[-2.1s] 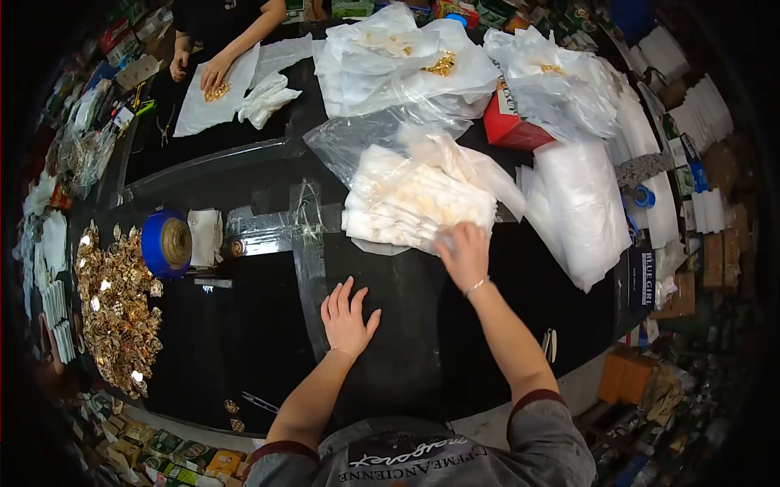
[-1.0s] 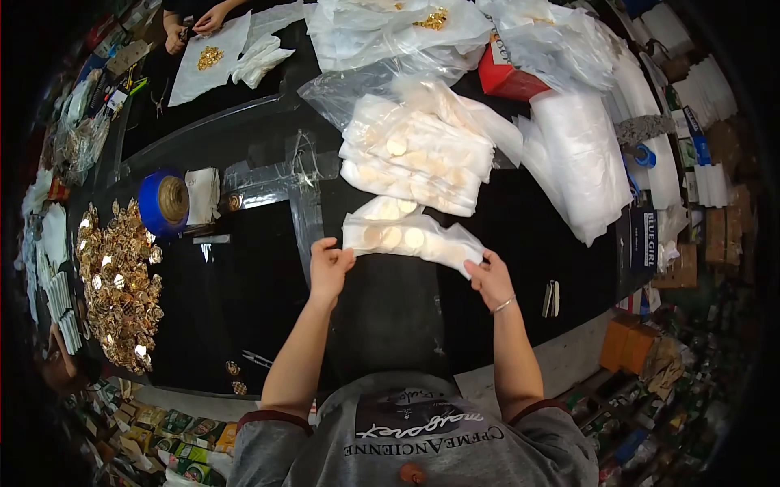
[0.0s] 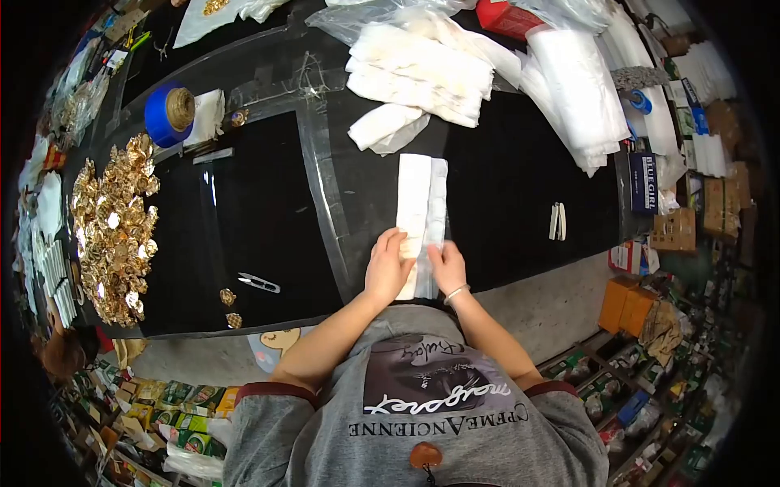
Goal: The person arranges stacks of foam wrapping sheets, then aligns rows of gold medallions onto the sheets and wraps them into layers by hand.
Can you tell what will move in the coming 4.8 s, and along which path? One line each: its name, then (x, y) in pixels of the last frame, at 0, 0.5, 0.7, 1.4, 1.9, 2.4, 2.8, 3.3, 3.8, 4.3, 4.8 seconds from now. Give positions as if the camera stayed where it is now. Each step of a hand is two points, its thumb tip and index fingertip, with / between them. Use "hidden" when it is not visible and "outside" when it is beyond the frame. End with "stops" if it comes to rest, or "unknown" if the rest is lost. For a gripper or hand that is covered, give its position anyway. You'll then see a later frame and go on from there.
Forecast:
round gold medallion: hidden hidden hidden hidden hidden hidden hidden (424, 248) (424, 248) (422, 248) (425, 270)
left hand: (408, 261)/(403, 232) (411, 268)/(397, 244) (417, 255)/(405, 234) (396, 265)/(388, 251) (397, 275)/(392, 259) (382, 281)/(372, 276) (370, 280)/(360, 275) (369, 292)/(358, 286) (365, 268)/(355, 250) (372, 254)/(358, 240) (365, 251)/(356, 244)
right hand: (428, 249)/(435, 245) (429, 227)/(435, 231) (431, 224)/(434, 228) (459, 231)/(463, 235) (459, 227)/(467, 233) (459, 225)/(465, 230) (461, 225)/(466, 230) (486, 212)/(491, 216) (480, 232)/(495, 212) (423, 247)/(427, 237) (428, 272)/(430, 264)

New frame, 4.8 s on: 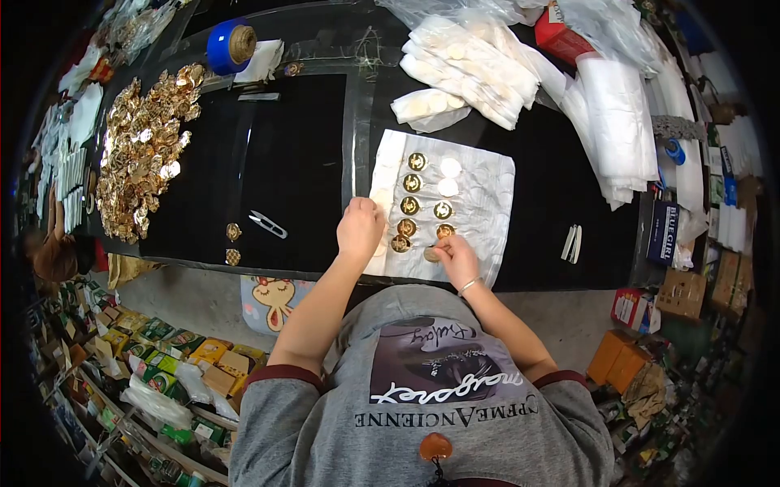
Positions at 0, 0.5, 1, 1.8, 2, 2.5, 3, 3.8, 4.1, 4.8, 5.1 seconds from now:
white foam sheet wrapping gold medallions: (441, 207) (439, 209) (431, 209) (427, 209) (426, 209) (415, 208) (402, 204) stops
white foam sheet wrapping gold medallions: (429, 107) (429, 107) (429, 107) (429, 107) (429, 107) (429, 107) (429, 107) (444, 107) (451, 116) (468, 160) (434, 200)
left hand: (380, 217)/(373, 208) (361, 214)/(359, 213) (355, 239)/(347, 218) (364, 186)/(357, 173) (357, 182)/(353, 179) (321, 190)/(318, 193) (308, 224)/(298, 212) (429, 117)/(422, 94) (449, 117)/(441, 112) (441, 179)/(443, 181) (434, 175)/(451, 182)
right hand: (436, 256)/(440, 249) (474, 241)/(476, 238) (476, 240)/(478, 237) (480, 238)/(481, 237) (479, 239)/(481, 237) (479, 238)/(481, 236) (484, 237)/(487, 232) (473, 124)/(478, 114) (466, 124)/(463, 123) (447, 189)/(459, 176) (432, 245)/(456, 213)

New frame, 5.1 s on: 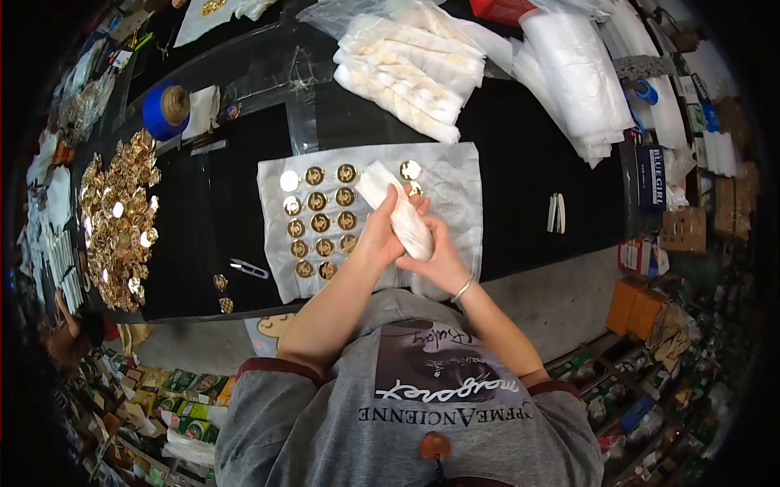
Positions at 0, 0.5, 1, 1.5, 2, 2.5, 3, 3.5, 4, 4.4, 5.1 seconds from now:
white foam sheet wrapping gold medallions: (396, 211) (404, 214) (434, 222) (431, 227) (439, 219) (435, 211) (439, 213) (437, 220) (425, 213) (414, 219) (385, 230)
left hand: (389, 187)/(408, 189) (385, 177)/(405, 178) (427, 184)/(426, 183) (408, 175)/(409, 181) (423, 168)/(413, 153) (429, 256)/(416, 243) (417, 252)/(407, 249) (413, 223)/(416, 200) (395, 222)/(383, 204) (363, 233)/(353, 223) (364, 275)/(356, 265)
right hand: (404, 256)/(421, 218) (415, 262)/(419, 245) (455, 251)/(443, 253) (453, 255)/(439, 259) (457, 261)/(454, 266) (459, 220)/(473, 207) (468, 216)/(474, 217) (469, 215)/(475, 215) (470, 215)/(476, 214) (470, 216)/(477, 213) (361, 224)/(351, 213)

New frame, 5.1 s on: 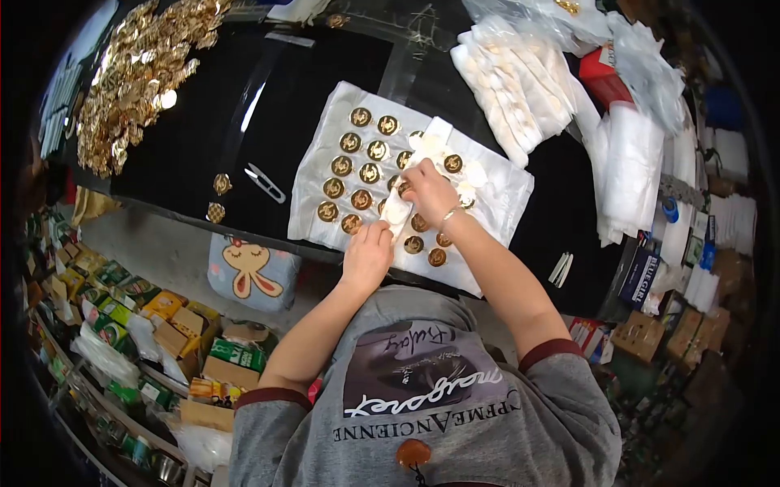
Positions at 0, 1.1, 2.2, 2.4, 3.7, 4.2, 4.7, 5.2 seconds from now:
white foam sheet wrapping gold medallions: (448, 213) (429, 211) (402, 193) (391, 189) (431, 193) stops
white foam sheet wrapping gold medallions: (491, 107) (491, 107) (491, 107) (491, 107) (487, 111) (466, 209) (447, 225) (450, 220)
left hand: (390, 246)/(390, 232) (359, 234)/(351, 222) (329, 211)/(322, 209) (315, 217)/(309, 215) (453, 92)/(477, 101) (464, 122)/(466, 129) (496, 156)/(489, 161) (488, 154)/(484, 161)
right hand: (411, 195)/(407, 180) (441, 159)/(446, 158) (389, 121)/(396, 124) (362, 102)/(363, 98) (534, 124)/(533, 120) (491, 257)/(482, 249) (440, 277)/(436, 275) (453, 270)/(458, 272)

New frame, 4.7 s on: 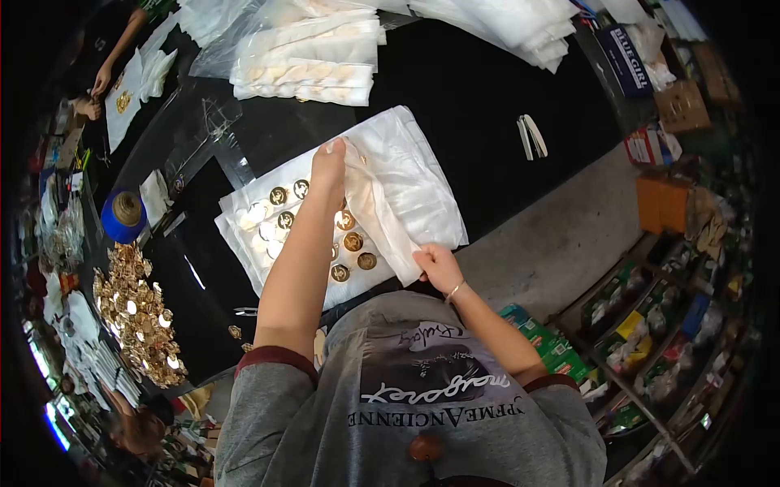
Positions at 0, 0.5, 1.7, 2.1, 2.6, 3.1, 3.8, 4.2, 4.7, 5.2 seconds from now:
white foam sheet wrapping gold medallions: (381, 217) (377, 211) (399, 208) (391, 212) (384, 201) (383, 199) (379, 200) (388, 196) (377, 203) (353, 214)
left hand: (340, 140)/(347, 144) (339, 141)/(349, 144) (415, 156)/(415, 147) (371, 174)/(361, 159) (338, 186)/(330, 187) (336, 182)/(327, 171) (376, 268)/(356, 252) (368, 286)/(360, 284) (341, 286)/(334, 286) (316, 306)/(310, 309)
right hand: (414, 261)/(414, 259) (412, 251)/(420, 246) (443, 231)/(444, 223) (399, 235)/(403, 222) (390, 261)/(385, 247) (389, 260)/(382, 237) (346, 207)/(353, 198) (316, 178)/(326, 171) (297, 183)/(307, 182) (248, 202)/(261, 201)

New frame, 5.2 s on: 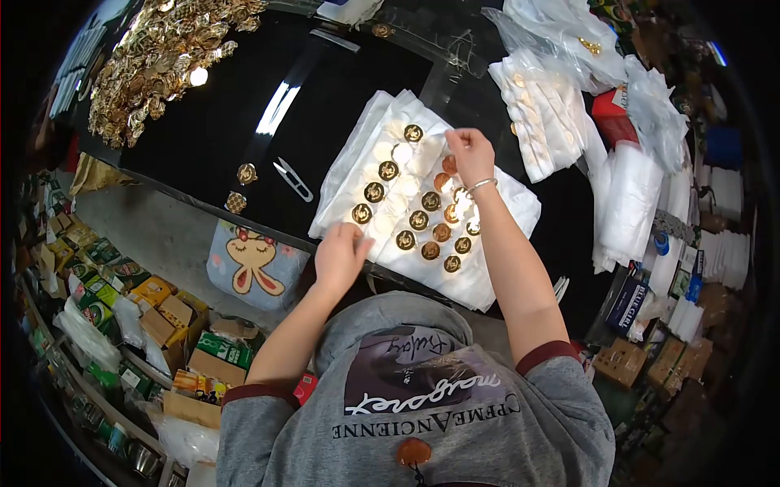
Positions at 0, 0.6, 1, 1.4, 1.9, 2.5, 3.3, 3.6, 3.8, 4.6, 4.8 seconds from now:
white foam sheet wrapping gold medallions: (441, 217) (428, 205) (423, 205) (428, 214) stops
white foam sheet wrapping gold medallions: hidden hidden hidden (533, 118) (531, 120) (526, 150) (503, 239) (501, 248) (496, 253) (499, 249) (499, 245)
left hand: (366, 246)/(357, 242) (337, 228)/(332, 224) (339, 212)/(334, 200) (429, 195)/(434, 175) (498, 128)/(493, 124) (514, 107)/(525, 121) (523, 210)/(515, 205) (521, 217)/(527, 202) (498, 235)/(510, 229) (503, 222)/(514, 223) (498, 210)/(511, 208)
right hand: (451, 132)/(451, 143) (426, 114)/(425, 124) (410, 125)/(404, 115) (522, 164)/(530, 157) (546, 161)/(552, 155) (531, 209)/(536, 198) (474, 279)/(490, 275) (476, 278)/(483, 275) (481, 279)/(484, 277) (477, 278)/(484, 278) (473, 282)/(482, 278)

